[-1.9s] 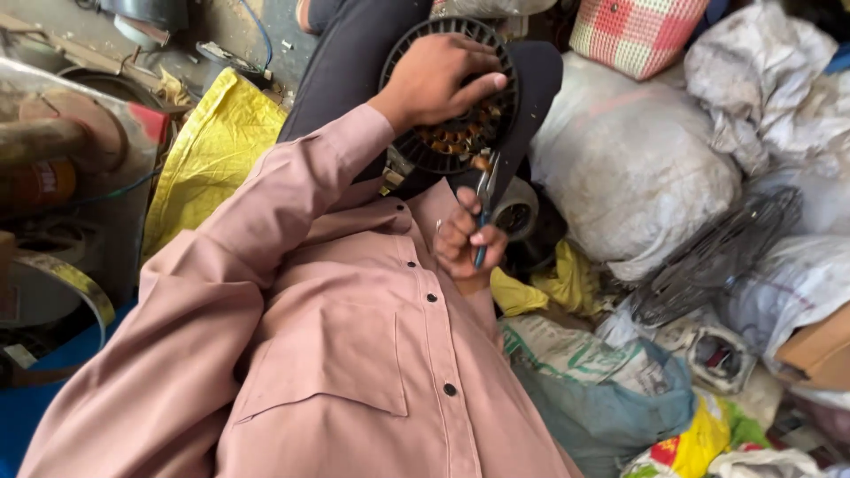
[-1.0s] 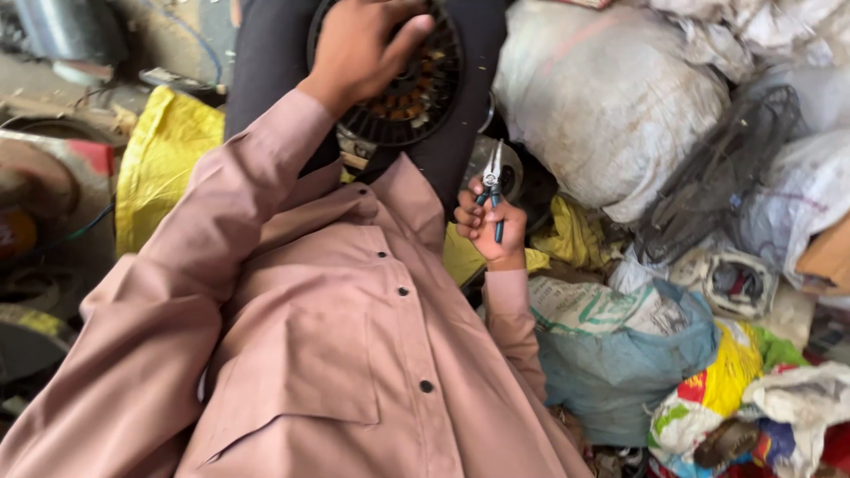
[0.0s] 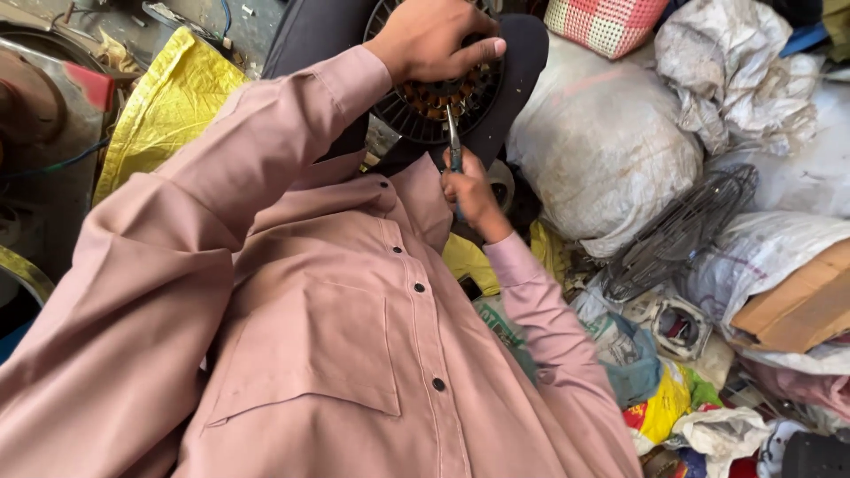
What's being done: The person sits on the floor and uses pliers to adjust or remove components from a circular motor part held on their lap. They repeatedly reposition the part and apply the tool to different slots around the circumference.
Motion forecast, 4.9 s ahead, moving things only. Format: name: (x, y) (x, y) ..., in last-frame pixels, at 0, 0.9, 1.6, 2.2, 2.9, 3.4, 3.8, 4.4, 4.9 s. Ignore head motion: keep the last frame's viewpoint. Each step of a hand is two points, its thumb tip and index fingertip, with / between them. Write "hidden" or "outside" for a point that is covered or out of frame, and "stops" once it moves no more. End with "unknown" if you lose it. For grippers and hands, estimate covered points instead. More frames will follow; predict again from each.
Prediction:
round black motor stator with copper coils: (433, 69) (430, 67) (427, 68) (431, 63) (426, 50) (427, 50) (433, 51) (432, 42) (431, 6)
blue-handled needle-nose pliers: (456, 154) (448, 147) (456, 154) (455, 167) (495, 212) (492, 214) (494, 210) (482, 204) (502, 252)
small copper coil piece: hidden hidden (453, 106) (472, 135) hidden hidden hidden hidden hidden
left hand: (502, 43)/(494, 27) (498, 43)/(488, 35) (503, 42)/(486, 35) (498, 41)/(490, 28) (479, 131)/(472, 92) (461, 130)/(465, 109) (472, 119)/(473, 109) (484, 122)/(475, 118) (551, 135)/(549, 133)
right hand: (449, 182)/(449, 167) (433, 186)/(464, 136) (466, 198)/(447, 174) (437, 198)/(451, 173) (494, 224)/(488, 211) (487, 230)/(483, 215) (486, 239)/(479, 215) (479, 246)/(470, 217) (487, 282)/(485, 257)

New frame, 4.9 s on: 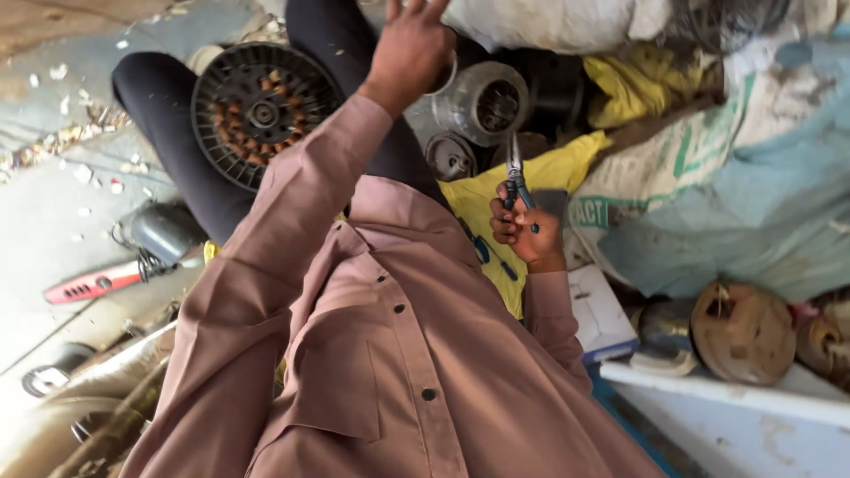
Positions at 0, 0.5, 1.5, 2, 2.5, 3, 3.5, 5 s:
round black motor stator with copper coils: (264, 116) (264, 116) (299, 124) (298, 121) (297, 121) (305, 127) (302, 127) (290, 129)
blue-handled needle-nose pliers: (515, 181) (526, 179) (376, 174) (378, 162) (373, 166) (361, 162) (355, 157) (463, 122)
left hand: (449, 47)/(445, 49) (440, 8)/(434, 3) (299, 95)/(287, 71) (293, 91)/(281, 68) (279, 86)/(277, 74) (268, 86)/(278, 79) (276, 87)/(276, 80) (259, 76)/(257, 67)
right hand: (523, 220)/(508, 197) (534, 217)/(517, 193) (416, 196)/(391, 192) (413, 175)/(394, 174) (393, 201)/(390, 180) (385, 181)/(379, 157) (381, 193)/(368, 183) (479, 126)/(454, 130)

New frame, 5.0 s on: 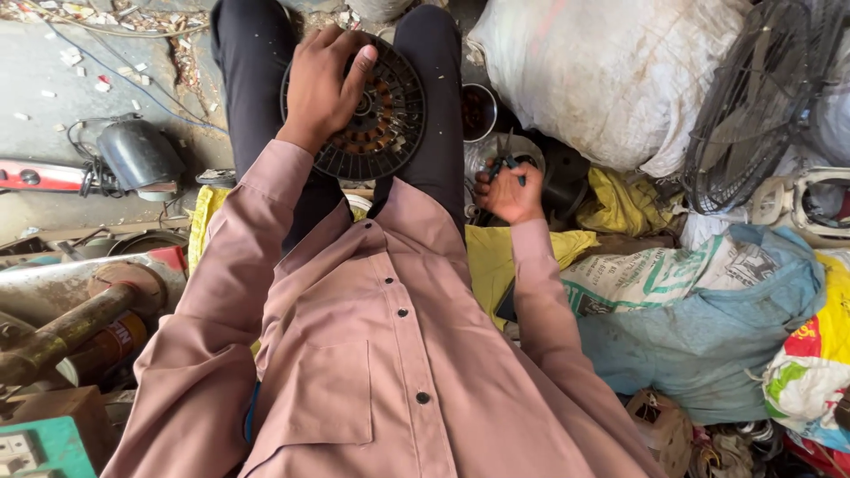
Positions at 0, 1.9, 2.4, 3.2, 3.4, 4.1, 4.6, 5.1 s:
round black motor stator with copper coils: (353, 105) hidden hidden (370, 104) (372, 98) (363, 104) (348, 109) (343, 102)
blue-handled needle-nose pliers: (503, 162) (425, 169) (416, 178) (404, 159) (415, 154) (412, 157) (498, 177) (478, 163)
right hand: (517, 170)/(491, 165) (455, 190)/(436, 183) (431, 211)/(422, 185) (413, 193)/(416, 180) (426, 175)/(430, 165) (423, 196)/(416, 180) (504, 190)/(492, 183) (468, 185)/(468, 170)

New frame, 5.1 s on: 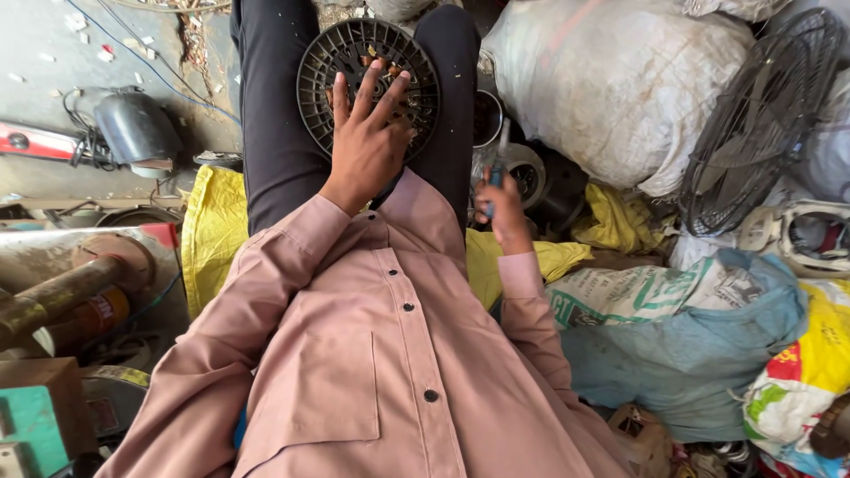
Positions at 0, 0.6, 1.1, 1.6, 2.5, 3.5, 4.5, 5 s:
round black motor stator with copper coils: (368, 93) (373, 90) (387, 96) (388, 103) (381, 85) (381, 85) (377, 86) (375, 90)
blue-handled needle-nose pliers: (497, 170) (444, 148) hidden hidden hidden (450, 152) stops
left hand: (409, 132)/(403, 135) (409, 125)/(410, 119) (412, 126)/(415, 91) (416, 137)/(417, 135) (424, 123)/(422, 117) (404, 155)/(406, 147) (393, 116)/(399, 101) (395, 121)/(408, 111)
right hand: (483, 191)/(484, 176) (441, 170)/(456, 141) (424, 124)/(426, 116) (430, 121)/(428, 115) (453, 111)/(440, 124) (494, 144)/(490, 145) (443, 104)/(443, 99) (419, 109)/(420, 105)

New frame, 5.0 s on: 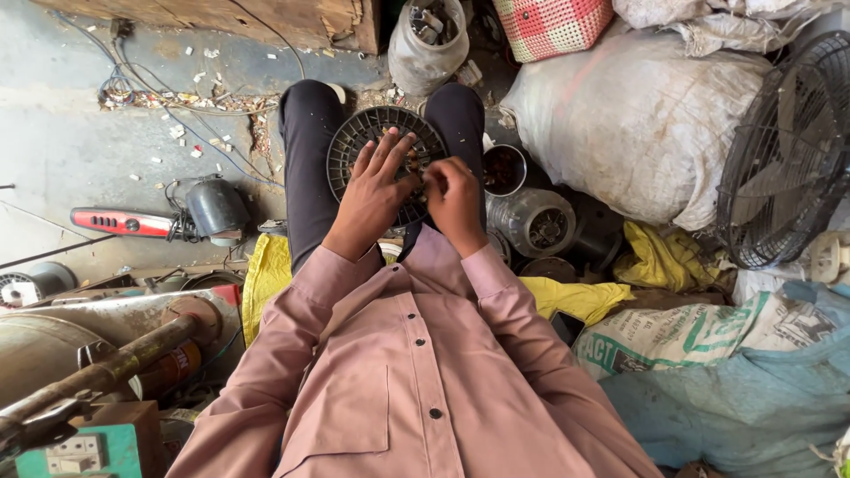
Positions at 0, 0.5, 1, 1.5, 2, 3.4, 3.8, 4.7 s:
round black motor stator with copper coils: (386, 166) (391, 168) (414, 167) (414, 167) (369, 172) (363, 166) (368, 168) (361, 174)
blue-handled needle-nose pliers: (456, 211) (456, 211) (456, 211) (473, 214) (467, 214) (420, 210) (419, 205) (440, 207)
left hand: (407, 189)/(418, 180) (410, 190)/(416, 183) (523, 167)/(530, 168) (399, 113)/(399, 97) (399, 129)/(401, 116) (413, 119)/(411, 123) (411, 116)/(404, 133) (397, 110)/(398, 136)
right hand: (428, 177)/(430, 173) (546, 193)/(546, 188) (564, 230)/(563, 226) (461, 233)/(479, 229) (478, 220)/(472, 222) (443, 207)/(438, 196) (442, 221)/(434, 201) (454, 238)/(453, 216)

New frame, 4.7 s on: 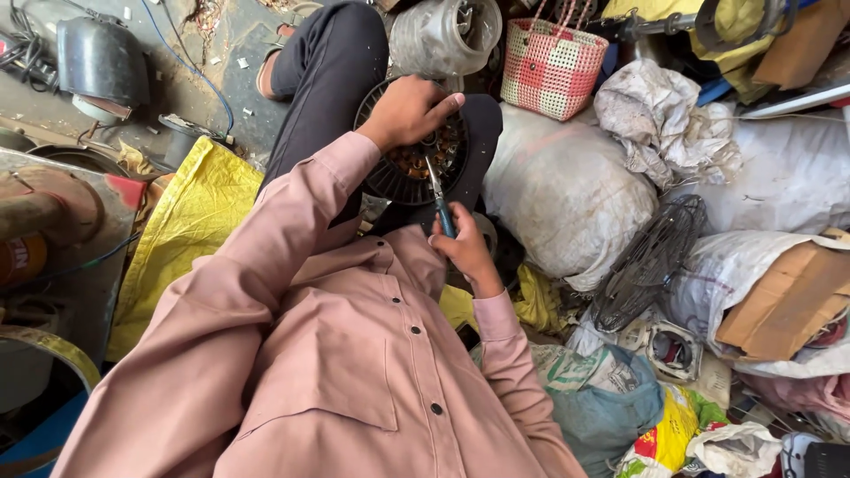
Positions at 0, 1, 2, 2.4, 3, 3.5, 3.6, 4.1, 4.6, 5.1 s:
round black motor stator with copper coils: (410, 141) (414, 135) (436, 147) (429, 136) (423, 128) (402, 133) (397, 132) (386, 136) stops
blue-handled needle-nose pliers: (441, 203) (490, 225) (449, 233) (433, 222) (437, 194) (446, 208) (445, 214) (436, 198) (432, 189) (431, 194)
small copper coil piece: (428, 159) (496, 187) hidden hidden hidden hidden hidden hidden hidden hidden
left hand: (462, 97)/(436, 116) (452, 106)/(441, 106) (459, 118)/(450, 106) (459, 119)/(454, 106) (462, 112)/(461, 93) (449, 105)/(447, 81) (446, 104)/(443, 79) (442, 110)/(437, 84) stops
right hand: (432, 235)/(438, 214) (495, 277)/(484, 257) (476, 275)/(446, 250) (456, 263)/(426, 242) (433, 237)/(430, 218) (447, 240)/(439, 220) (445, 245)/(436, 225) (434, 230)/(434, 218) (433, 218)/(438, 203) (417, 231)/(419, 217)

